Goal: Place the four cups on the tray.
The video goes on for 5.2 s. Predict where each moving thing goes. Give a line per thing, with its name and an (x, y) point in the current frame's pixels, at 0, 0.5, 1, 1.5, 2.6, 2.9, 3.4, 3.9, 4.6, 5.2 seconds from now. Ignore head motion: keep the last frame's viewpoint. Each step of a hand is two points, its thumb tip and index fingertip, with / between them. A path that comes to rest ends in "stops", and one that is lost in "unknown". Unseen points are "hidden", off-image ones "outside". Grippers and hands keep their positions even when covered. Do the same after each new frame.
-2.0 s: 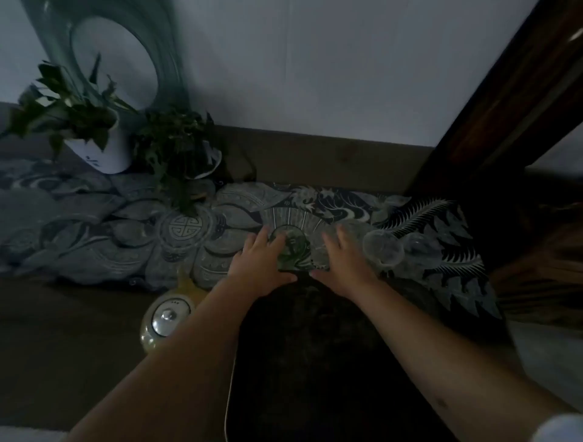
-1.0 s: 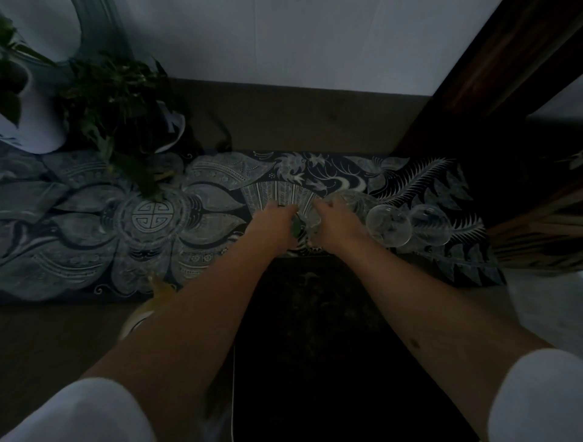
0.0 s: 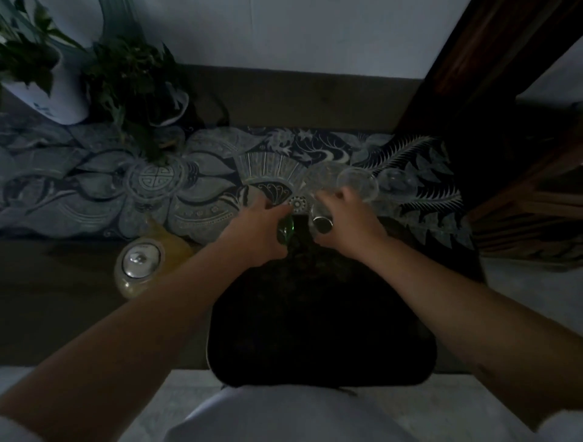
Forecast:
green glass cup: (290, 231) (312, 298) (317, 317) (316, 316) (304, 316) stops
clear swirled glass cup: (322, 218) (354, 294) (354, 315) (353, 316) (364, 317) stops
clear plastic cup: (357, 185) (357, 185) (357, 185) (357, 185) (357, 185) (367, 185) (359, 175) (318, 227) (311, 246) (299, 250)
clear plastic cup: (396, 185) (396, 185) (396, 185) (396, 185) (396, 185) (385, 183) (385, 173) (363, 231) (356, 246) (359, 250)
left hand: (287, 251)/(287, 205) (315, 321)/(318, 273) (321, 342)/(324, 290) (324, 347)/(318, 281) (378, 202)/(368, 159) (369, 207)/(365, 161) (361, 196)/(359, 151) (325, 250)/(321, 201) (322, 271)/(308, 217) (321, 273)/(300, 213)
right hand: (314, 239)/(317, 192) (349, 316)/(349, 266) (350, 342)/(350, 293) (347, 342)/(349, 291) (381, 192)/(405, 159) (374, 206)/(385, 160) (376, 199)/(386, 159) (362, 256)/(360, 205) (350, 276)/(360, 220) (343, 278)/(356, 215)

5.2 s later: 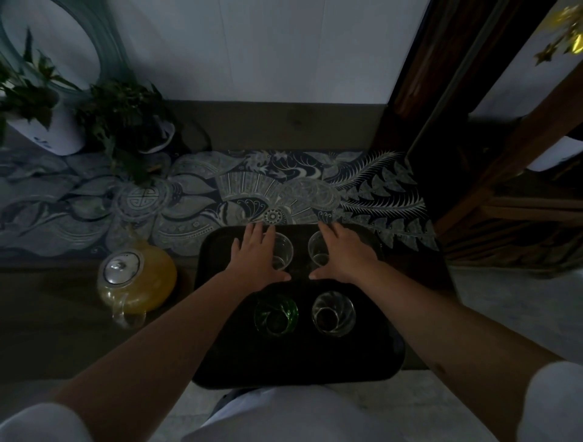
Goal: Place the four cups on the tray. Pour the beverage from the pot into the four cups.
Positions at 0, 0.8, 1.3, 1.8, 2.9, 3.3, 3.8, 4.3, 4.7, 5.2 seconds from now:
glass teapot with metal lid: (137, 278) (137, 278) (137, 278) (146, 278) (155, 285) (154, 287) (158, 294) (181, 301) (253, 309) (334, 286)
left hand: (290, 275)/(270, 221) (203, 310)/(151, 264) (128, 319)/(91, 281) (113, 281)/(114, 250) (130, 285)/(130, 259) (127, 287)/(127, 261) (127, 297)/(128, 268) (147, 302)/(151, 267) (221, 303)/(225, 259) (321, 270)/(312, 236)
right hand: (309, 277)/(320, 221) (227, 298)/(239, 231) (130, 357)/(143, 297) (103, 314)/(102, 331) (145, 291)/(140, 310) (145, 292)/(141, 311) (147, 303)/(143, 325) (165, 318)/(150, 353) (256, 329)/(254, 367) (356, 289)/(364, 317)

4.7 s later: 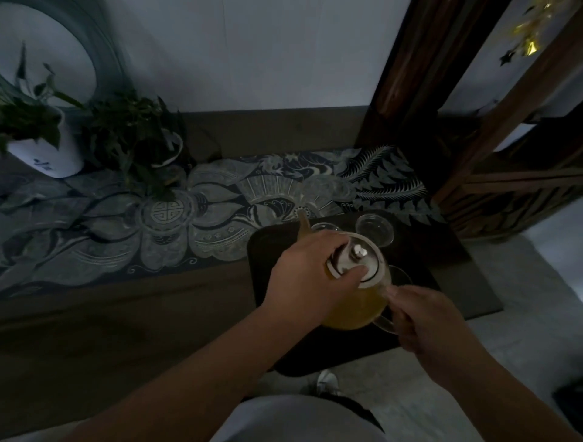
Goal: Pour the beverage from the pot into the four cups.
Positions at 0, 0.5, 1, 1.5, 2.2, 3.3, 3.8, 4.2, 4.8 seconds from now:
glass teapot with metal lid: (351, 283) (416, 248) (422, 242) (419, 244) (418, 242) (422, 242) stops
left hand: (362, 270)/(348, 235) (427, 232)/(402, 209) (425, 225)/(402, 208) (415, 227)/(395, 210) (410, 224)/(393, 209) (410, 228)/(392, 213) stops
right hand: (386, 289)/(408, 315) (443, 247)/(468, 264) (446, 233)/(464, 245) (440, 231)/(468, 239) (435, 226)/(463, 238) (441, 224)/(465, 233) (443, 224)/(465, 233) stops

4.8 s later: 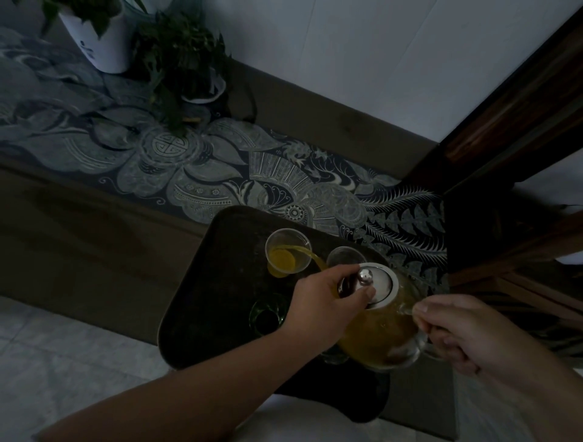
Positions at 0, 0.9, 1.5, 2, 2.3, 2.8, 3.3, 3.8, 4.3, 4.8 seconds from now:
glass teapot with metal lid: (377, 316) (377, 322) (379, 324) (380, 324) (382, 325) (382, 325) (379, 323) (376, 325) (372, 326) (371, 326)
left hand: (369, 288)/(360, 261) (368, 290)/(360, 263) (368, 291)/(363, 268) (370, 291)/(364, 268) (370, 291)/(365, 268) (370, 292)/(364, 268) (367, 289)/(364, 268) (363, 290)/(363, 271) (362, 294)/(363, 273) (365, 294)/(361, 267)
right hand: (414, 307)/(428, 334) (412, 309)/(424, 335) (413, 309)/(423, 339) (414, 308)/(426, 339) (414, 309)/(426, 339) (414, 308)/(424, 340) (410, 307)/(420, 338) (406, 308)/(413, 340) (403, 316)/(408, 347) (405, 328)/(411, 361)

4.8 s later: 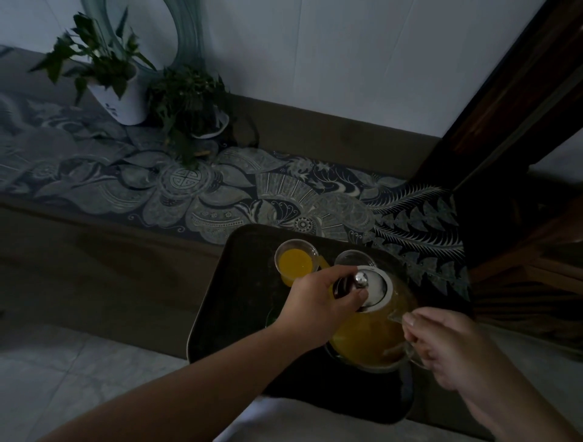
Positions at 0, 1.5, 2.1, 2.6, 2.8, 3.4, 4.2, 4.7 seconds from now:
glass teapot with metal lid: (370, 319) (449, 305) (446, 306) (449, 311) (451, 315) (456, 321) (460, 321) (464, 323)
left hand: (362, 290)/(358, 265) (442, 286)/(427, 256) (435, 284)/(415, 261) (436, 288)/(416, 266) (435, 292)/(414, 268) (435, 293)/(424, 275) (438, 292)/(432, 277) (439, 292)/(435, 280)
right hand: (401, 317)/(408, 346) (482, 307)/(503, 330) (476, 296)/(495, 316) (477, 298)/(500, 318) (476, 300)/(497, 321) (480, 304)/(495, 323) (484, 302)/(493, 322) (489, 304)/(496, 326)

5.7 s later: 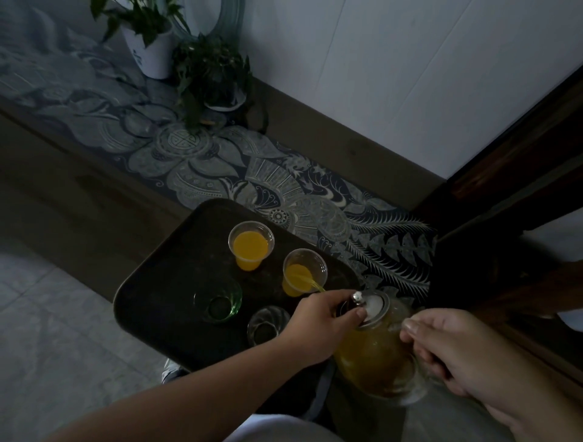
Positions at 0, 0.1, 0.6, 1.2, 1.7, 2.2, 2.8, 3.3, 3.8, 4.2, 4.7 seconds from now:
glass teapot with metal lid: (378, 346) (377, 346) (377, 342) (379, 340) (383, 341) (375, 341) (360, 346) (370, 355) (349, 409) outside (306, 441)
left hand: (361, 309)/(366, 298) (360, 307)/(364, 297) (354, 302)/(362, 290) (357, 301)/(365, 290) (363, 304)/(371, 295) (358, 308)/(363, 290) (355, 318)/(355, 290) (371, 332)/(368, 293) (350, 382)/(353, 337) (321, 409)/(328, 363) (302, 396)/(309, 356)
right hand: (403, 323)/(398, 346) (399, 322)/(396, 346) (393, 315)/(398, 345) (398, 313)/(401, 339) (405, 318)/(401, 339) (399, 327)/(398, 356) (389, 353)/(385, 381) (407, 381)/(394, 397) (397, 441)/outside outside (339, 441)/outside

